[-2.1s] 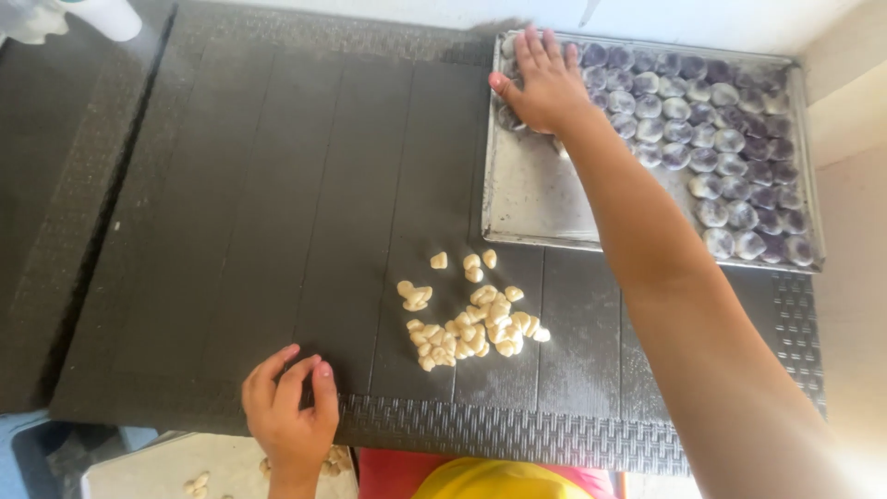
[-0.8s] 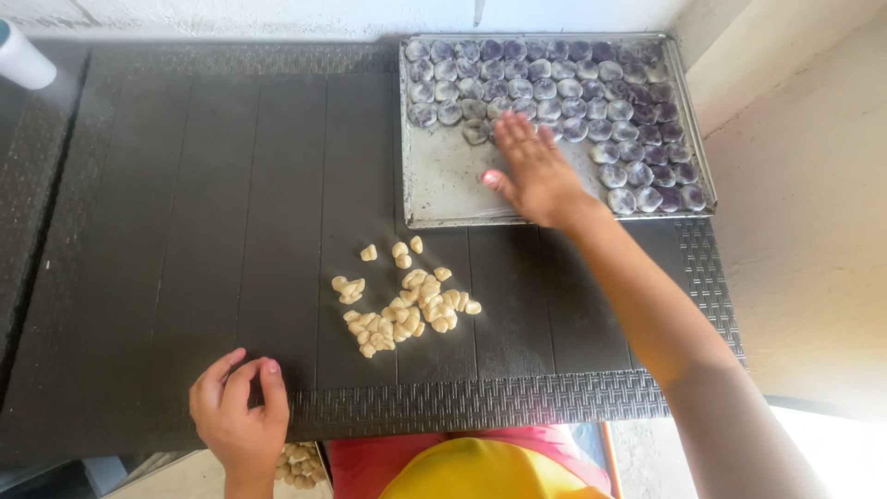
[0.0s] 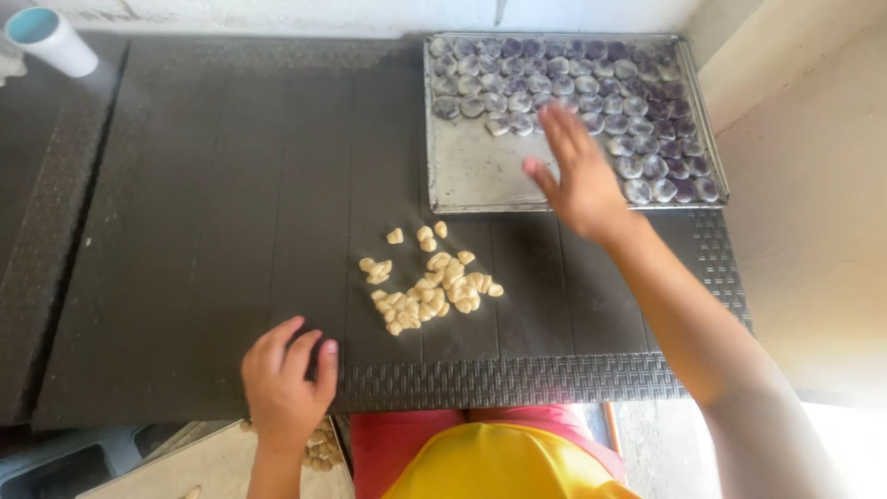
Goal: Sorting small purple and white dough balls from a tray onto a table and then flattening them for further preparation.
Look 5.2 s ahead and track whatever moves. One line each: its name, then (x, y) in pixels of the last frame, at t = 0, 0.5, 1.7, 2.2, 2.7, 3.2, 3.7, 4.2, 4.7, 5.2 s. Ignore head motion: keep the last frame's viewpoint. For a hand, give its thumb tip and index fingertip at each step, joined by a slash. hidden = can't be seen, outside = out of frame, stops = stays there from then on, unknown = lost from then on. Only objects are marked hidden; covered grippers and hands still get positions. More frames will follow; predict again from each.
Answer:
cream dough piece: hidden hidden hidden hidden (499, 296) (487, 284) (557, 306) (553, 313) (550, 320) (550, 320)
cream dough piece: hidden hidden hidden hidden hidden hidden hidden hidden (522, 267) (584, 312)
left hand: (327, 343)/(319, 337) (236, 425)/(235, 410) (202, 272)/(172, 249) unknown
right hand: (528, 165)/(543, 110) (497, 304)/(487, 269) (606, 334)/(623, 312) (616, 340)/(617, 327) (603, 340)/(605, 328) (506, 311)/(499, 275) (558, 314)/(558, 295) (554, 348)/(547, 305) (525, 277)/(519, 259) (586, 354)/(586, 315)

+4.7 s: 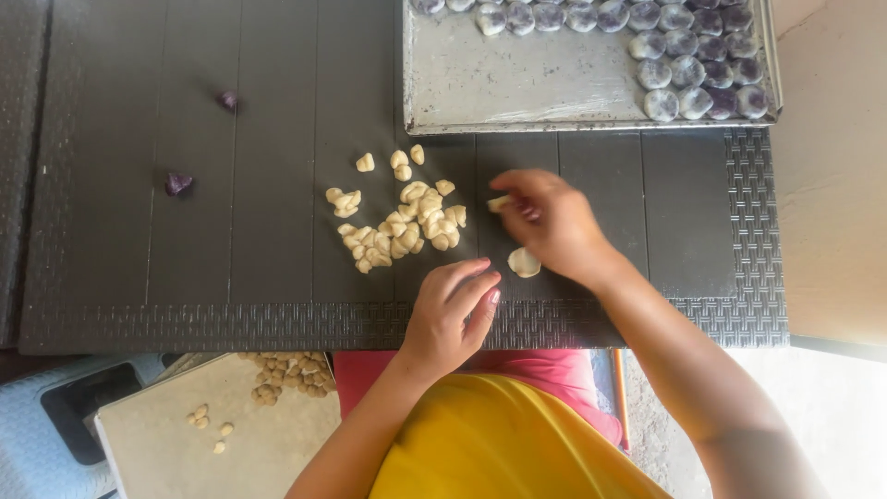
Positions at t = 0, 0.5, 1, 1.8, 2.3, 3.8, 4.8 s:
cream dough piece: (499, 202) (566, 255) (569, 261) (569, 261) (569, 261) (569, 258) (594, 261)
purple filling ball: (229, 100) (229, 100) (229, 100) (229, 100) (183, 201) hidden hidden
left hand: (494, 296)/(503, 277) (571, 312)/(560, 251) (188, 162)/(190, 152) (156, 257)/(119, 252) (199, 195)/(170, 180) (562, 257)/(558, 254) (603, 274)/(599, 248)
right hand: (502, 214)/(494, 192) (566, 300)/(568, 258) (585, 286)/(596, 248) (607, 270)/(615, 253) (622, 269)/(624, 258) (576, 266)/(590, 243) (593, 260)/(594, 252)

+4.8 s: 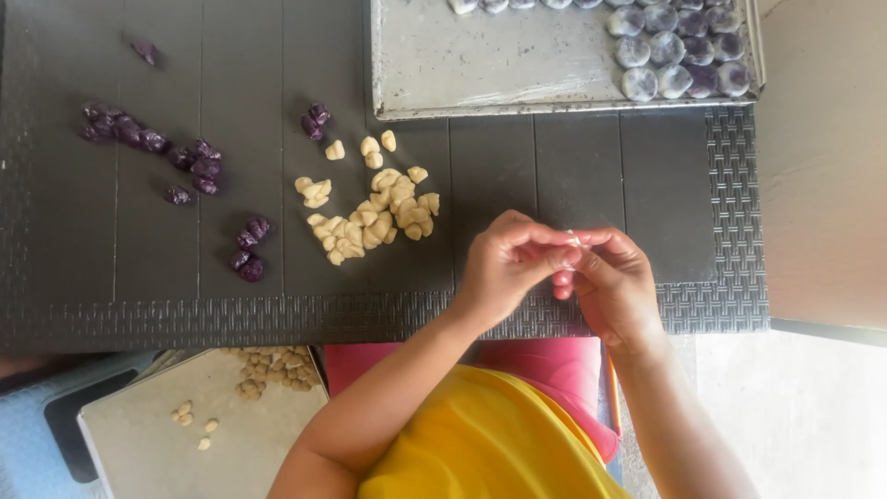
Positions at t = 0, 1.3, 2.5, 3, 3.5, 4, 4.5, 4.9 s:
cream dough piece: (571, 249) (558, 259) (599, 171) stops
bunch of purple filling balls: (159, 144) (159, 144) (104, 167) (114, 187) (153, 171) (141, 179) (186, 175) (114, 193)
left hand: (578, 262)/(575, 235) (442, 224)/(443, 204) (129, 188)/(119, 171) (81, 103)/(117, 106) (171, 192)/(162, 165) (171, 215)/(101, 145) (186, 143)/(182, 140) (172, 192)/(197, 198)
right hand: (571, 249)/(572, 240) (555, 265)/(552, 233) (214, 227)/(168, 128) (124, 157)/(123, 98) (179, 90)/(183, 98) (214, 103)/(268, 126) (228, 131)/(249, 120) (173, 145)/(180, 125)

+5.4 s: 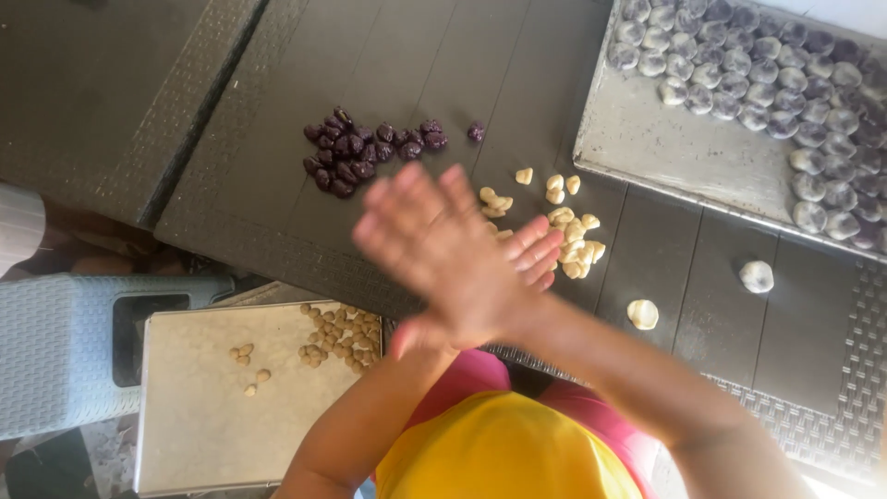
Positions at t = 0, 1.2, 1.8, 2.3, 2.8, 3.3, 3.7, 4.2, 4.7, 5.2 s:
cream dough piece: (642, 315) (642, 315) (642, 315) (642, 315) (642, 315) (642, 315) (646, 311) (648, 332) (641, 322) (628, 326)
bunch of purple filling balls: (363, 148) (361, 175) (362, 195) (758, 315) (819, 341) stops
purple filling ball: hidden hidden hidden hidden (852, 399) (704, 326) (668, 313) (660, 329) hidden hidden
left hand: (424, 211)/(507, 190) (359, 229)/(354, 143) (367, 239)/(361, 166) (712, 352)/(739, 270) (694, 336)/(711, 303) (647, 309)/(652, 292) (649, 325)/(658, 309) (662, 338)/(671, 314) (647, 330)/(653, 328) (631, 320)/(653, 288)
right hand: (404, 350)/(372, 227) (373, 213)/(369, 144) (398, 239)/(363, 174) (761, 354)/(769, 281) (822, 401)/(869, 386) (691, 335)/(713, 312) (660, 319)/(672, 294) (656, 336)/(661, 324) (658, 328)/(653, 316) (638, 323)/(650, 298)

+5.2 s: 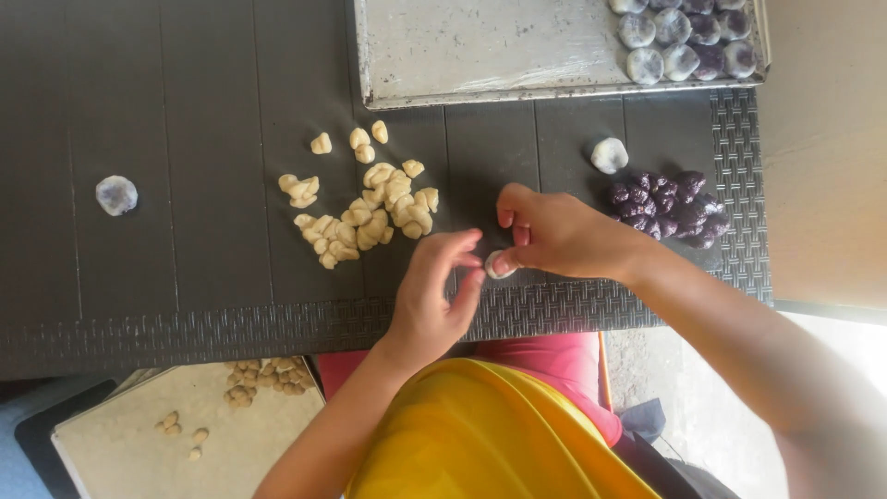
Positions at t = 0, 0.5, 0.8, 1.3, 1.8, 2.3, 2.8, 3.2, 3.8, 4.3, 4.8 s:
cream dough piece: (499, 265) (501, 275) (576, 140) (553, 150) stops
purple and white filled dough disc: (116, 195) (116, 195) (127, 207) (457, 207) (506, 144) stops
cream dough piece: hidden hidden hidden hidden hidden (521, 249) (513, 262) (507, 271) (505, 268) (499, 255) (502, 280)
left hand: (477, 272)/(480, 233) (216, 220)/(217, 214) (143, 211)/(114, 190) (448, 197)/(455, 178) (423, 168)/(425, 174) (457, 260)/(480, 243) (506, 310)/(501, 252) (501, 311)/(504, 264) (496, 305)/(504, 269) (489, 260)/(487, 256) (493, 284)/(497, 264)
right hand: (496, 265)/(506, 231) (496, 281)/(498, 258) (568, 155)/(572, 164) (725, 213)/(732, 183) (677, 254)/(677, 241) (514, 267)/(516, 244) (497, 302)/(502, 259) (695, 249)/(726, 227) (735, 260)/(727, 240) (502, 277)/(504, 264) (501, 285)/(507, 267)

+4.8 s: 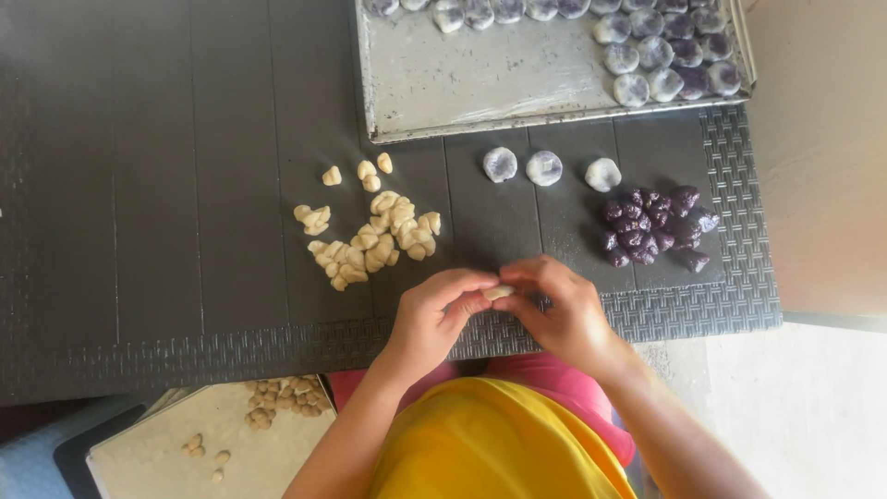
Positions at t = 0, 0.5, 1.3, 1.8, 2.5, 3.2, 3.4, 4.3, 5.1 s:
cream dough piece: (499, 292) (494, 281) (492, 283) (488, 290) (562, 197) stops
cream dough piece: hidden hidden hidden hidden (513, 265) (519, 277) (521, 280) (522, 281) (523, 262)
small cream dough scrap: hidden hidden hidden hidden (493, 253) (462, 216) stops
purple filling ball: (694, 261) (694, 261) (694, 261) (694, 261) (694, 261) (694, 261) (663, 264) (528, 280) hidden
left hand: (491, 296)/(493, 276) (497, 297)/(489, 263) (462, 288)/(470, 263) (439, 239)/(444, 217) (491, 259)/(493, 248) (526, 338)/(524, 270) (527, 345)/(528, 277) (513, 291)/(515, 274) (525, 278)/(516, 248)
right hand: (499, 297)/(503, 279) (501, 275)/(497, 274) (484, 282)/(491, 248) (486, 298)/(483, 270) (515, 276)/(518, 254) (518, 315)/(523, 272) (629, 268)/(661, 235) (519, 284)/(528, 257) (528, 264)/(521, 258)

